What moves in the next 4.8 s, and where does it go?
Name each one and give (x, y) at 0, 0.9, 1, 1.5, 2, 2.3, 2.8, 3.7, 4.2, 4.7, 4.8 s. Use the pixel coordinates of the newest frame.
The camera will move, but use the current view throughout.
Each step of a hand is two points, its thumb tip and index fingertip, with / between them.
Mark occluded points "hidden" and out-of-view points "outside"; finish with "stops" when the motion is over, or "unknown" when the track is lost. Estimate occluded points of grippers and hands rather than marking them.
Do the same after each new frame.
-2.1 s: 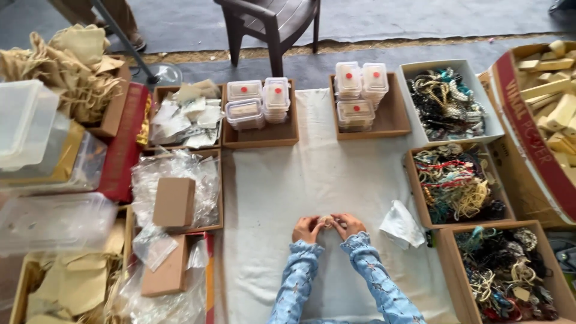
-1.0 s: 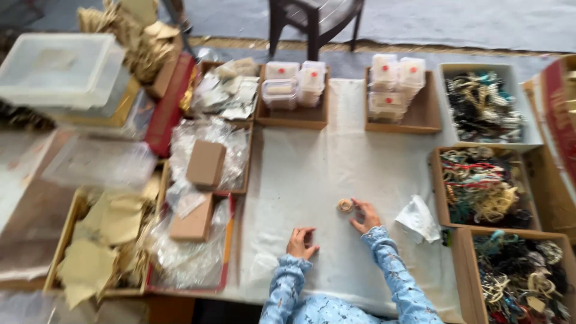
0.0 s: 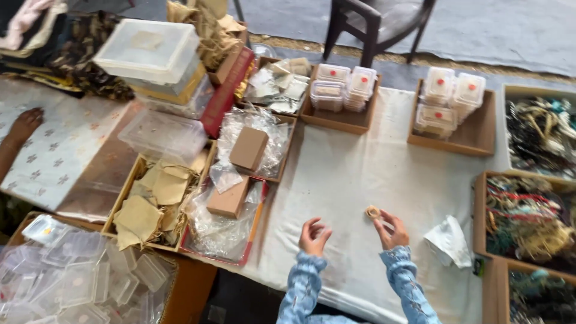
small clear plastic bag: (317, 230) (365, 213) (365, 213) (363, 213) (361, 222) (306, 202) (328, 217) (282, 223) (246, 200) (305, 211) (317, 213)
small pinkish-brown cardboard box: (228, 197) (228, 197) (228, 197) (228, 197) (228, 197) (228, 197) (231, 184) (234, 187) (219, 181) (234, 195) (238, 193)
left hand: (331, 232)/(319, 219) (365, 208)/(359, 198) (365, 207)/(358, 197) (356, 202)/(354, 201) (260, 196)/(253, 187) (291, 197)/(289, 191) (232, 181)/(222, 176) (250, 201)/(229, 185) (226, 192)/(197, 190) (247, 210)/(220, 198) (251, 206)/(225, 194)
right hand: (375, 220)/(384, 209) (375, 214)/(373, 214) (374, 213)/(371, 213) (378, 214)/(376, 211) (369, 213)/(364, 209) (325, 208)/(322, 204) (326, 216)/(330, 205) (294, 210)/(293, 200) (244, 204)/(244, 201) (255, 211)/(250, 202) (263, 203)/(265, 197)

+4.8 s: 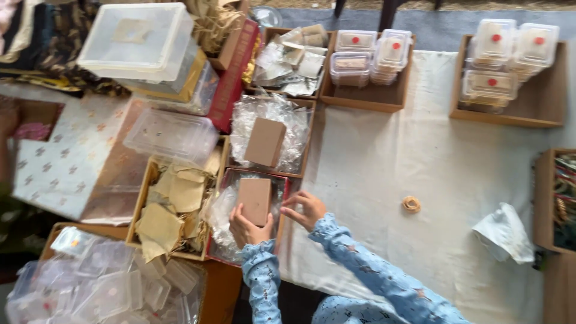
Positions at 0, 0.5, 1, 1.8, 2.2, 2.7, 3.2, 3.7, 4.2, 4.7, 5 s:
small clear plastic bag: (342, 212) (413, 221) (408, 218) (400, 214) (396, 212) (408, 216) (403, 217) (408, 220) stops
left hand: (269, 214)/(240, 204) (413, 232)/(407, 218) (414, 225)/(411, 217) (406, 220)/(400, 201) (386, 207)/(376, 197) (410, 246)/(412, 210) (412, 241)/(408, 203) (417, 242)/(411, 205) (414, 244)/(410, 208) (416, 242)/(410, 208) (420, 238)/(411, 206)
right hand: (283, 211)/(284, 203) (427, 213)/(422, 205) (423, 211)/(423, 203) (418, 214)/(416, 213) (416, 216)/(421, 201) (411, 220)/(422, 196) (411, 222)/(419, 206) (413, 223)/(421, 219) (417, 222)/(419, 214) (416, 223)/(425, 220) (421, 221)/(424, 218)

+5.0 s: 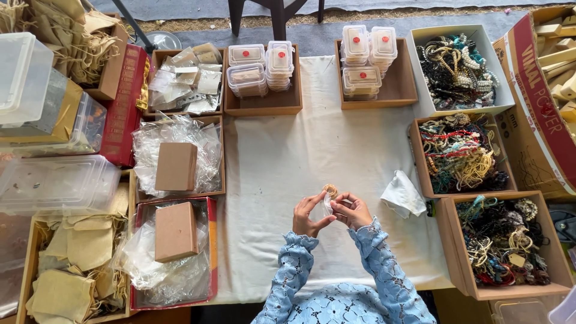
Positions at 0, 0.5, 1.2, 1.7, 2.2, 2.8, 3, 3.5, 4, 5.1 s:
small clear plastic bag: (328, 204) (329, 205) (329, 206) (327, 204) (330, 207) (327, 207) (330, 208) (326, 204) (325, 206) (311, 201)
left hand: (337, 218)/(324, 192) (340, 222)/(327, 193) (338, 219)/(328, 193) (336, 219)/(326, 192) (338, 225)/(330, 193) (339, 226)/(332, 192) (338, 226)/(332, 194) (333, 206)/(325, 193) (332, 220)/(327, 190) (322, 213)/(308, 189)
right hand: (336, 203)/(338, 199) (336, 203)/(341, 200) (335, 204)/(341, 201) (334, 204)/(337, 201) (336, 211)/(330, 202) (331, 211)/(330, 207) (336, 212)/(330, 205) (329, 209)/(330, 199) (331, 209)/(329, 199) (326, 197)/(323, 183)

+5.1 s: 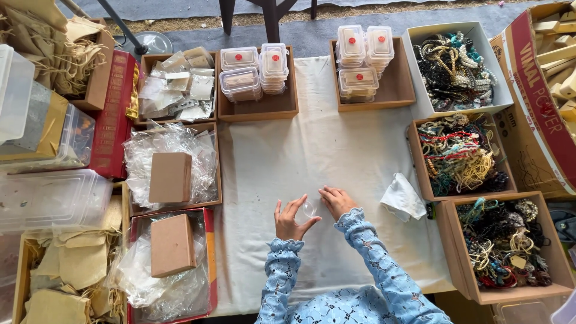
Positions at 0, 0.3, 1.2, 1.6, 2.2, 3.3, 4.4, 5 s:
coiled beige bead bracelet: hidden hidden (333, 202) (330, 200) (325, 205) (323, 209) hidden (327, 206)
small clear plastic bag: (310, 208) (310, 206) (311, 209) (321, 209) (323, 208) (322, 209) (343, 182) (327, 202)
left hand: (321, 220)/(305, 196) (321, 219)/(306, 194) (322, 220)/(308, 196) (329, 222)/(314, 196) (333, 223)/(318, 196) (335, 220)/(320, 194) (310, 205)/(293, 190) (316, 205)/(314, 197)
right hand: (324, 202)/(321, 188) (324, 199)/(320, 190) (332, 204)/(331, 197) (328, 203)/(327, 195) (324, 210)/(325, 197) (326, 206)/(327, 201) (349, 187)/(350, 183) (338, 198)/(335, 194)

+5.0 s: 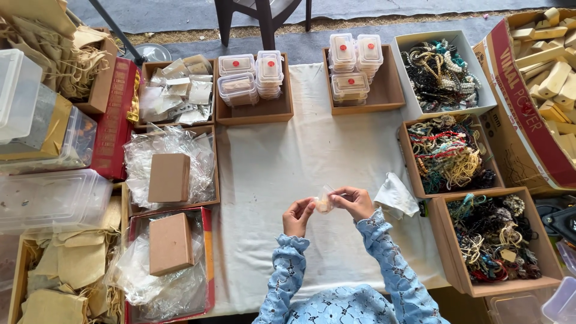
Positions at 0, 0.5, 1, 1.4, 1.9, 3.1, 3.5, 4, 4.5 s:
small clear plastic bag: (323, 202) (327, 202) (315, 210) (317, 209) stops
left hand: (312, 204)/(310, 197) (316, 203)/(316, 204) (316, 210)/(315, 207) (313, 207)/(315, 205) (311, 206)/(312, 200) (314, 211)/(307, 199) (319, 218)/(313, 203) (315, 213)/(313, 207) (315, 212)/(310, 205)
right hand: (334, 197)/(330, 194) (333, 191)/(332, 191) (322, 208)/(318, 194) (326, 203)/(323, 202) (329, 205)/(325, 198) (326, 210)/(323, 200) (330, 205)/(329, 195) (327, 205)/(326, 197) (331, 203)/(328, 201)

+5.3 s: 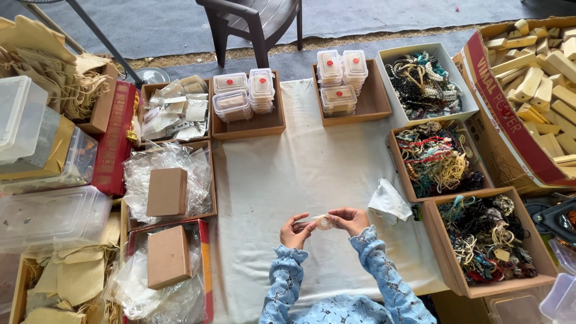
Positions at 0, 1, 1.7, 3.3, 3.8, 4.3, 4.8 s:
coiled beige bead bracelet: (324, 222) (323, 212) (318, 206) stops
small clear plastic bag: (322, 221) (321, 212) (316, 207) stops
left hand: (315, 225)/(308, 215) (286, 222)/(288, 223) (286, 229)/(287, 227) outside outside outside outside
right hand: (332, 216)/(329, 212) (327, 205)/(329, 202) (337, 229)/(338, 222) unknown

